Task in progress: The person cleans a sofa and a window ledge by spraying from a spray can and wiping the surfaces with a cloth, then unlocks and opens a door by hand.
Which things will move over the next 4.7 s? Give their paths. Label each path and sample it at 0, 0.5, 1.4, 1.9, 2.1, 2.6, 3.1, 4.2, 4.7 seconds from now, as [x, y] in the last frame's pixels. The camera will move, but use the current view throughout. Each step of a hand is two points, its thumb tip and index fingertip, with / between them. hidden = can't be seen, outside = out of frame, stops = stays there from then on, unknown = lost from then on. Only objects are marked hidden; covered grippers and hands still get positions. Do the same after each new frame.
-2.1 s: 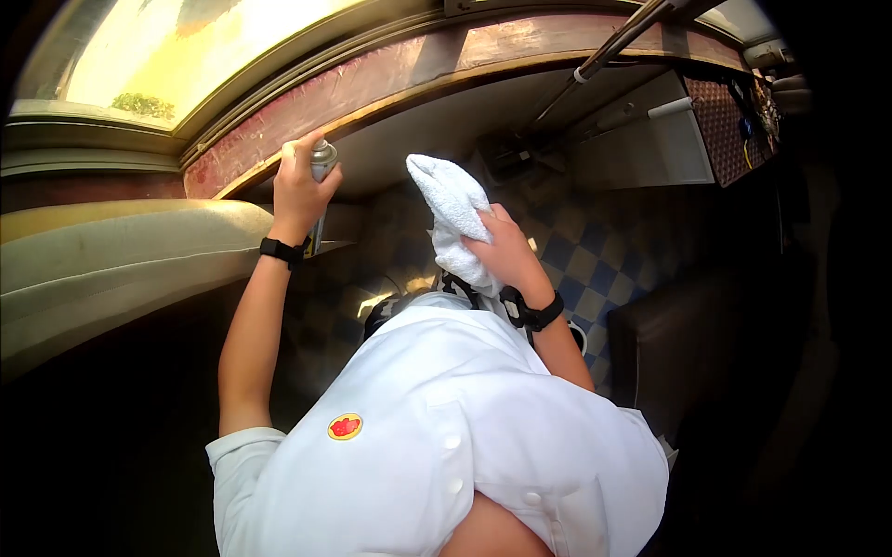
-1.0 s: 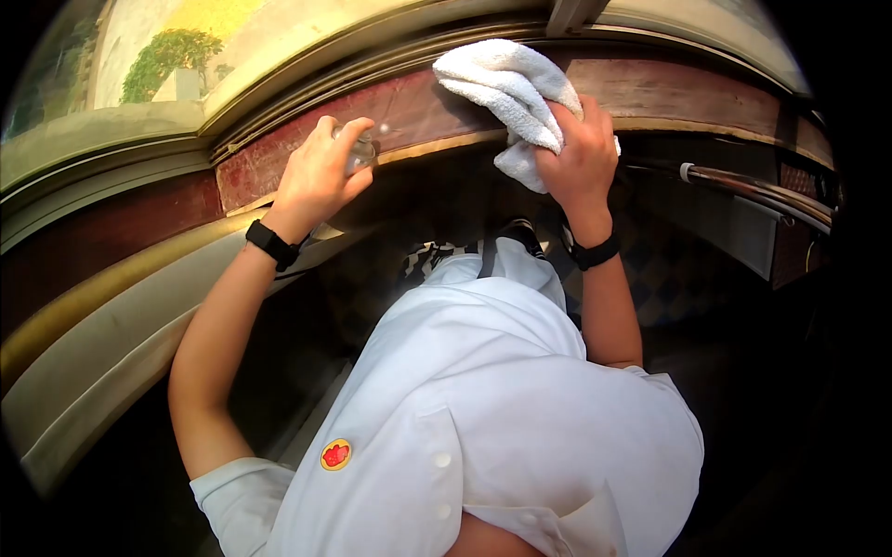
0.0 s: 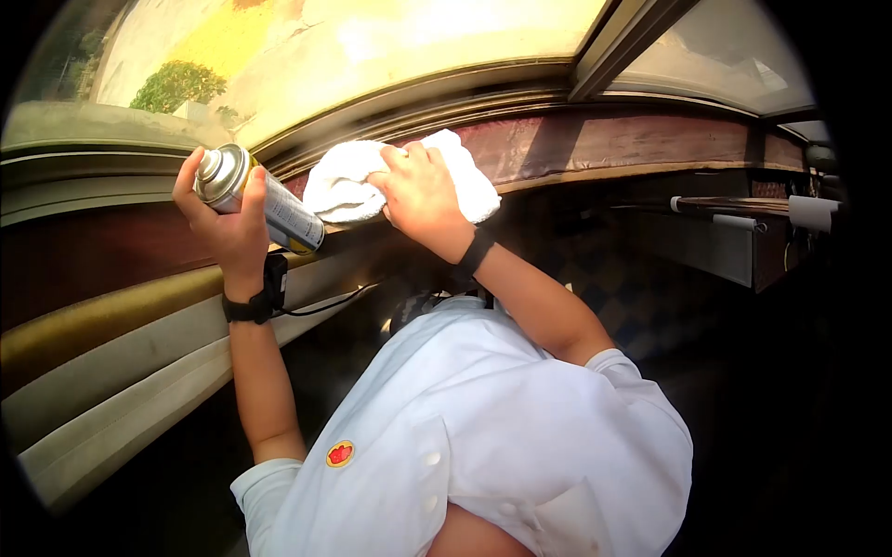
white cloth: [383, 173] [386, 169] [510, 143] [467, 250] [393, 334] [318, 508] [296, 505] [289, 541] [278, 528]
silver and yellow spray can: [268, 202] [231, 204] [258, 196] [262, 198] [262, 198] hidden hidden hidden hidden
left hand: [254, 170]/[199, 151] [249, 187]/[181, 196] [293, 184]/[240, 197] [426, 293]/[406, 255] [387, 351]/[351, 316] [313, 519]/[296, 487] [305, 503]/[291, 499] [291, 542]/[284, 540] [281, 531]/[271, 525]
right hand: [396, 197]/[382, 181] [398, 205]/[390, 183] [523, 170]/[527, 144] [504, 265]/[473, 248] [431, 341]/[392, 335] [343, 510]/[307, 512] [298, 504]/[277, 507] [227, 511]/[221, 511] [224, 510]/[220, 511]

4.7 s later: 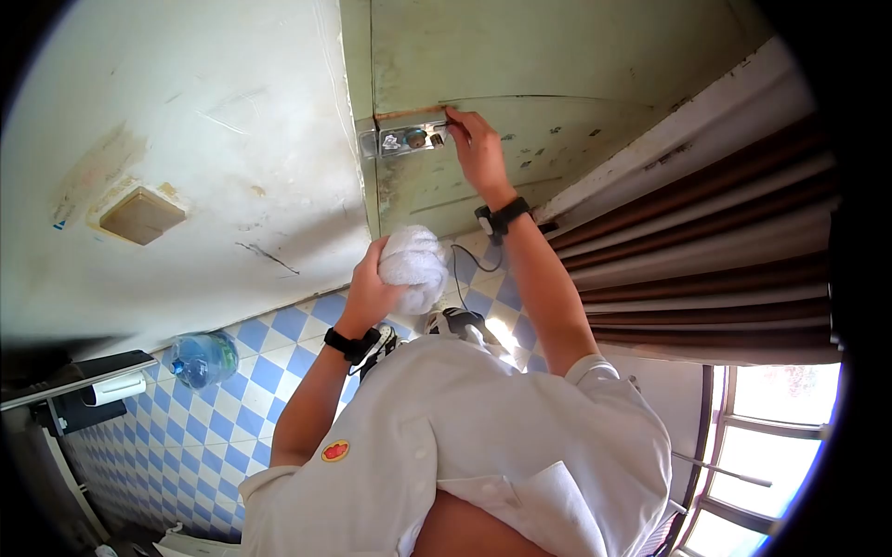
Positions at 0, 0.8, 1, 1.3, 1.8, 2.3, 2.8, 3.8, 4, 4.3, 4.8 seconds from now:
white cloth: [414, 267] [421, 179] [413, 176] [411, 173] [419, 199] [422, 222] [422, 246] [429, 229] [424, 244] [419, 283] [495, 367]
green door with metal lock: [537, 97] [537, 97] [537, 97] [537, 97] [537, 97] [537, 97] [535, 93] [552, 95] [560, 114] [584, 127] [694, 277]
left hand: [416, 278]/[395, 239] [416, 198]/[390, 147] [402, 194]/[385, 147] [402, 190]/[382, 147] [417, 209]/[393, 175] [417, 235]/[396, 201] [418, 254]/[393, 223] [435, 233]/[377, 191] [423, 256]/[372, 208] [414, 292]/[374, 227] [485, 379]/[497, 292]
right hand: [453, 126]/[450, 111] [448, 134]/[451, 113] [440, 137]/[448, 113] [435, 131]/[445, 103] [438, 149]/[450, 123] [427, 144]/[444, 126] [442, 130]/[451, 132] [469, 158]/[475, 161] [484, 179]/[486, 181] [518, 228]/[520, 228] [569, 315]/[575, 307]

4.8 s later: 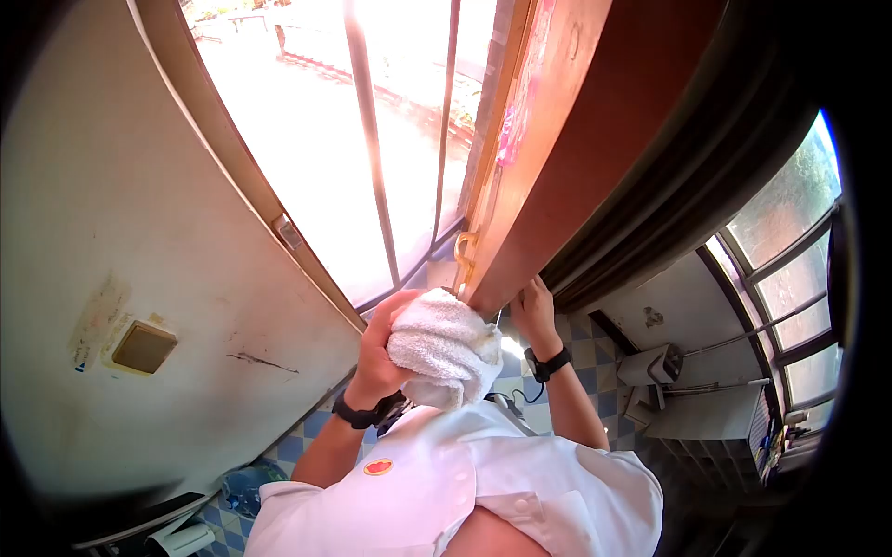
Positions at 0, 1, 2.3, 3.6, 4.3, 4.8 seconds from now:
white cloth: [445, 348] [569, 361] [366, 361] [352, 245] [353, 252] [320, 295]
green door with metal lock: [592, 181] [615, 234] [417, 166] [377, 135] [383, 144] [383, 144]
left hand: [443, 361]/[414, 290] [563, 385]/[534, 359] [370, 372]/[338, 340] [347, 244]/[324, 238] [351, 258]/[328, 244] [321, 299]/[279, 301]
right hand: [514, 283]/[514, 274] [561, 384]/[608, 347] [410, 242]/[410, 226] [351, 197]/[349, 187] [349, 208]/[347, 185] [346, 288]/[317, 267]

